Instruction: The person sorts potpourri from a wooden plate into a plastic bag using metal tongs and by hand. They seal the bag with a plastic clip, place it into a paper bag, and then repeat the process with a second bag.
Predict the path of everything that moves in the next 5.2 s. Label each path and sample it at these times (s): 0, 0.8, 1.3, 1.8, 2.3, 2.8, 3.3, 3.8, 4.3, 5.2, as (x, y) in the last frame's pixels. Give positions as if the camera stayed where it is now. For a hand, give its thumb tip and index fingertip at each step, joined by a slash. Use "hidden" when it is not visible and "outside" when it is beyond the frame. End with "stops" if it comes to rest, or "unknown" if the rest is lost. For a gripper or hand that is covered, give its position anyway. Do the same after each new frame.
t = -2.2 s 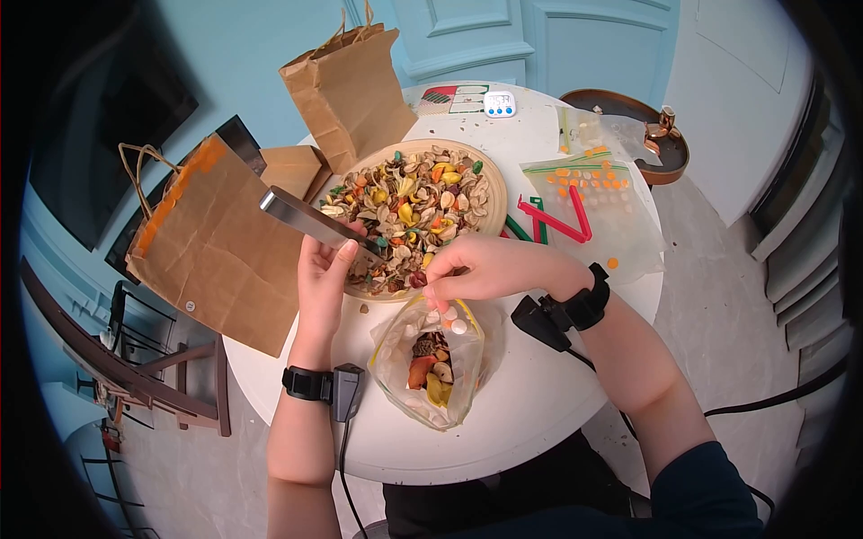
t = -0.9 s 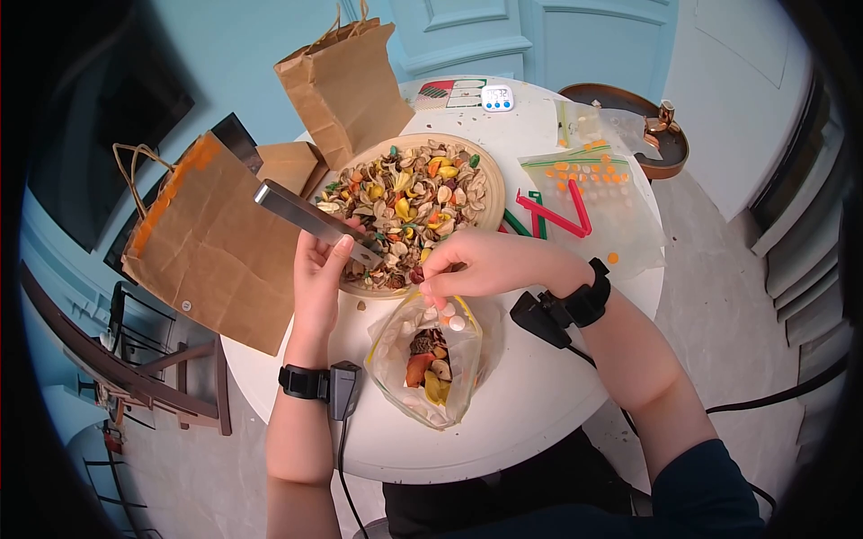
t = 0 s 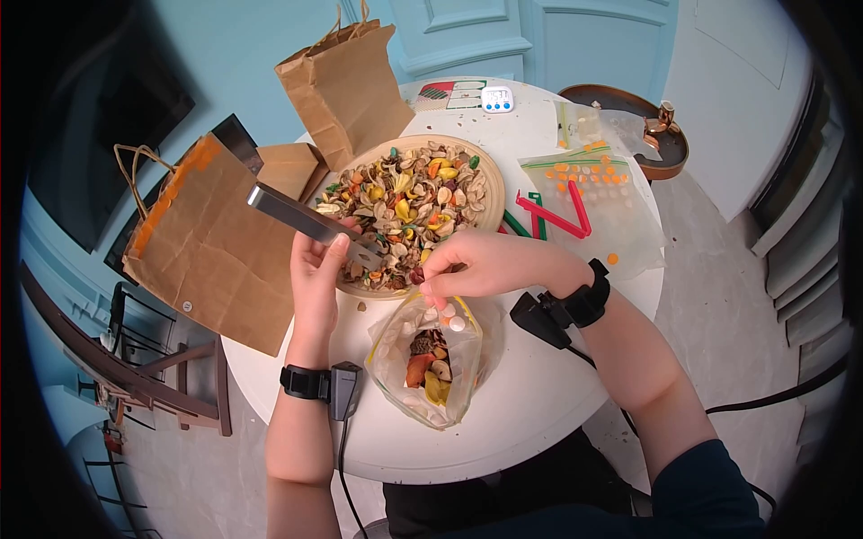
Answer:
metal tongs: (314, 226) (301, 224) (309, 224) (317, 224) (316, 224) (316, 223) (299, 227) (300, 228) (324, 229) (316, 249)

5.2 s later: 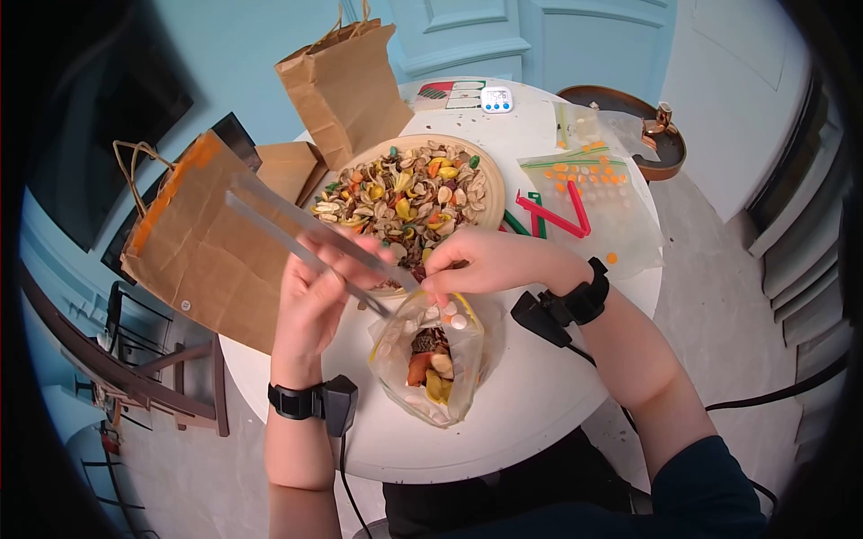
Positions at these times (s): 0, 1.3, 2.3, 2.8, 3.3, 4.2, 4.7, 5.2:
metal tongs: (318, 247) (312, 228) (328, 252) (367, 217) (511, 145) (501, 150) (478, 174) (455, 194)
left hand: (342, 285)/(355, 237) (341, 236)/(328, 220) (359, 277)/(344, 234) (391, 291)/(384, 253) (397, 322)/(386, 314) (360, 250)/(349, 277) (345, 242)/(338, 271) (346, 245)/(339, 271)
right hand: (433, 289)/(451, 305) (432, 288)/(449, 306) (408, 283)/(404, 270) (409, 292)/(423, 264) (473, 163)/(472, 162) (460, 173)/(456, 174) (448, 220)/(434, 213) (424, 238)/(428, 225)

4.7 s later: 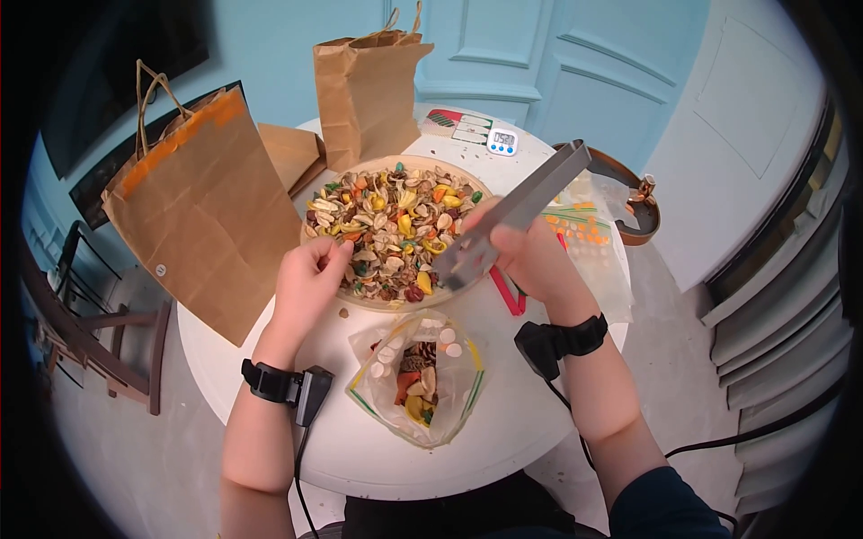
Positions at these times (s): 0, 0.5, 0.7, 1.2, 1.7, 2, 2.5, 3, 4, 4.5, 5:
metal tongs: (512, 213) (471, 224) (469, 222) (504, 224) (505, 202) (490, 220) (495, 212) (502, 207) (488, 219) (506, 221) (510, 205)
yellow dried pod: (423, 282) (425, 284) (426, 284) (434, 301) (426, 401) stops
right hand: (478, 248)/(461, 238) (434, 259)/(435, 247) (431, 263)/(432, 252) (475, 249)/(460, 248) (463, 231)/(468, 213) (451, 248)/(451, 226) (460, 234)/(455, 223) (463, 229)/(453, 222) (455, 240)/(453, 228) (485, 243)/(463, 225) (466, 229)/(463, 207)

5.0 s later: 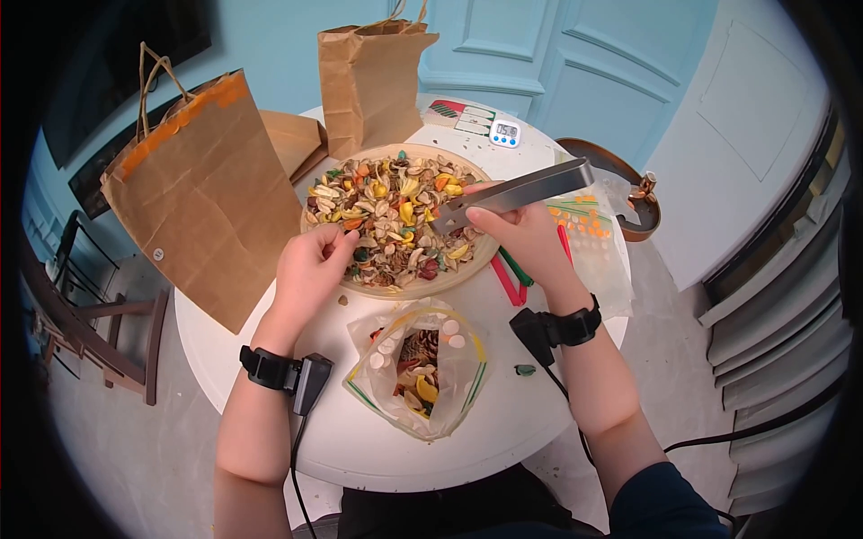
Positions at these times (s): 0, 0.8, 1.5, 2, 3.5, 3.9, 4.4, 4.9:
metal tongs: (514, 194) (489, 210) (481, 235) (502, 198) (509, 216) (509, 199) stops
small yellow dried petal: (430, 216) (433, 219) (381, 317) (273, 287) stops
right hand: (470, 217)/(466, 195) (458, 228)/(458, 216) (465, 269)/(437, 244) (463, 220)/(453, 201) (486, 241)/(459, 227) (483, 213)/(463, 195) (469, 214)/(474, 191) (464, 218)/(466, 197)

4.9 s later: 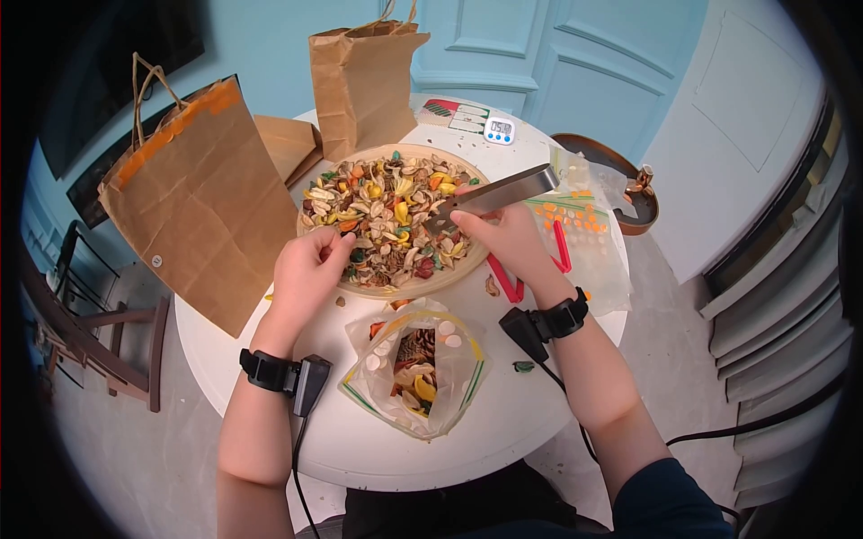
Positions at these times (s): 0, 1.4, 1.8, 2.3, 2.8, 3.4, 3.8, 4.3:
metal tongs: (496, 195) (544, 176) (542, 176) (541, 175) (539, 175) stops
right hand: (457, 217)/(460, 195) (530, 169)/(504, 178) (530, 169)/(504, 179) (527, 169)/(500, 179) (523, 170)/(498, 180) stops

